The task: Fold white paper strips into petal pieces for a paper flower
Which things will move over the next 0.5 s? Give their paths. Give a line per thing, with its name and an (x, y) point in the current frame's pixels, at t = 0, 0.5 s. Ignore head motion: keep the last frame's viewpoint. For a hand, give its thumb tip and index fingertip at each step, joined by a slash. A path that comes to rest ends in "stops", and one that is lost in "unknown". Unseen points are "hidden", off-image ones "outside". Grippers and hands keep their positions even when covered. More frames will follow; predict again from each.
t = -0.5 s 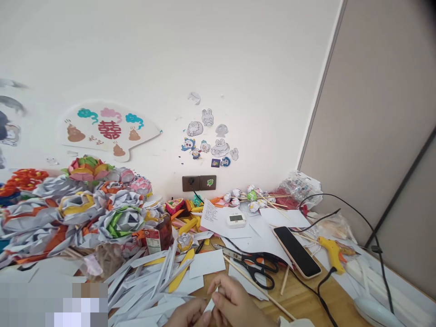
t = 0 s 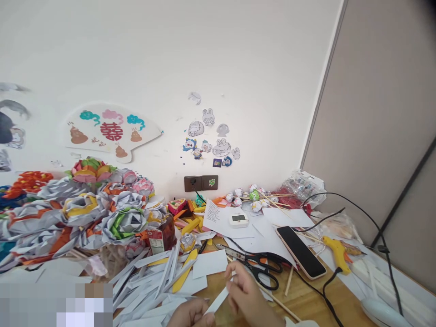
right hand: (225, 284)/(224, 280) (228, 275)/(229, 279)

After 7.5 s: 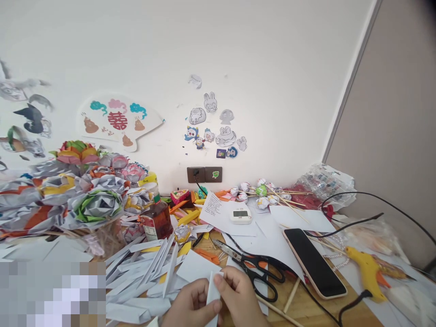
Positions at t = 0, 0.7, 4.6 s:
white rectangular paper piece: (213, 295) (213, 295) (199, 271)
right hand: (215, 273)/(221, 291) (217, 271)/(222, 293) (206, 302)/(202, 295)

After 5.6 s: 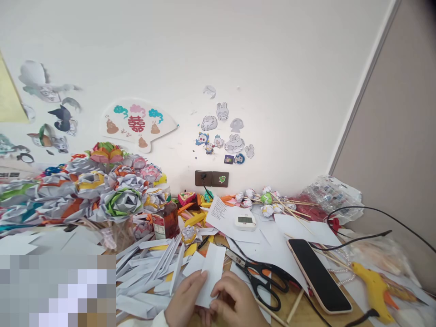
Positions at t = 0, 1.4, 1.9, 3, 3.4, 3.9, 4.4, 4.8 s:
white rectangular paper piece: (211, 275) (215, 274) (217, 271) (219, 301) (214, 277) (215, 290) (215, 297) (215, 297)
left hand: (210, 270)/(214, 283) (225, 295)/(222, 287) (225, 294)/(222, 277) (214, 286)/(214, 286) (209, 275)/(208, 272) unknown
right hand: (211, 302)/(211, 301) (222, 288)/(218, 280) (225, 279)/(219, 277) (226, 283)/(224, 276) (241, 260)/(226, 259) (221, 284)/(215, 271) (222, 285)/(214, 268) (221, 285)/(213, 272)

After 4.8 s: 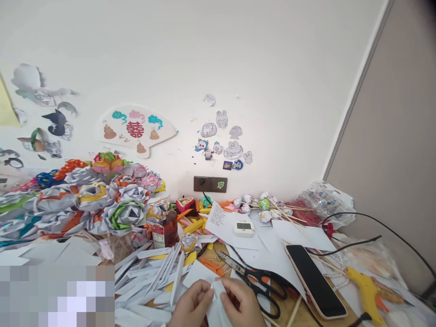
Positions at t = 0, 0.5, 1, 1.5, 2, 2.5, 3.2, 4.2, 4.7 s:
white rectangular paper piece: (217, 307) (215, 313) (219, 316) (220, 319) (218, 320) (215, 315) (221, 299) (215, 283) (217, 279)
left hand: (216, 288)/(212, 298) (214, 285)/(209, 298) (216, 290)/(213, 303) (219, 293)/(216, 304) (216, 294)/(212, 310) (214, 289)/(212, 302) (220, 293)/(217, 305) (218, 286)/(218, 296) (224, 307)/(221, 300)
right hand: (222, 294)/(214, 281) (225, 297)/(210, 290) (222, 296)/(217, 291) (222, 295)/(217, 297) (221, 300)/(215, 291) (220, 300)/(218, 296) (231, 279)/(227, 273) (223, 296)/(221, 292) (222, 294)/(222, 294)

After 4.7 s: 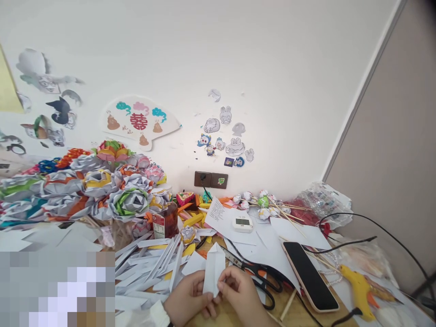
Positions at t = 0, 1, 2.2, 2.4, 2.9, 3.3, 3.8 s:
white rectangular paper piece: (215, 270) (213, 272) (220, 265) (213, 279) (212, 311) (210, 300) (208, 305)
left hand: (221, 296)/(218, 290) (221, 298)/(219, 288) (222, 297)/(219, 278) (211, 269)/(214, 274) (220, 290)/(208, 299) (215, 280)/(209, 290) (214, 279)/(206, 293)
right hand: (219, 285)/(219, 285) (220, 286)/(218, 284) (224, 270)/(221, 273) (225, 271)/(219, 270) (219, 283)/(215, 271) (217, 279)/(214, 281) (214, 285)/(213, 284)

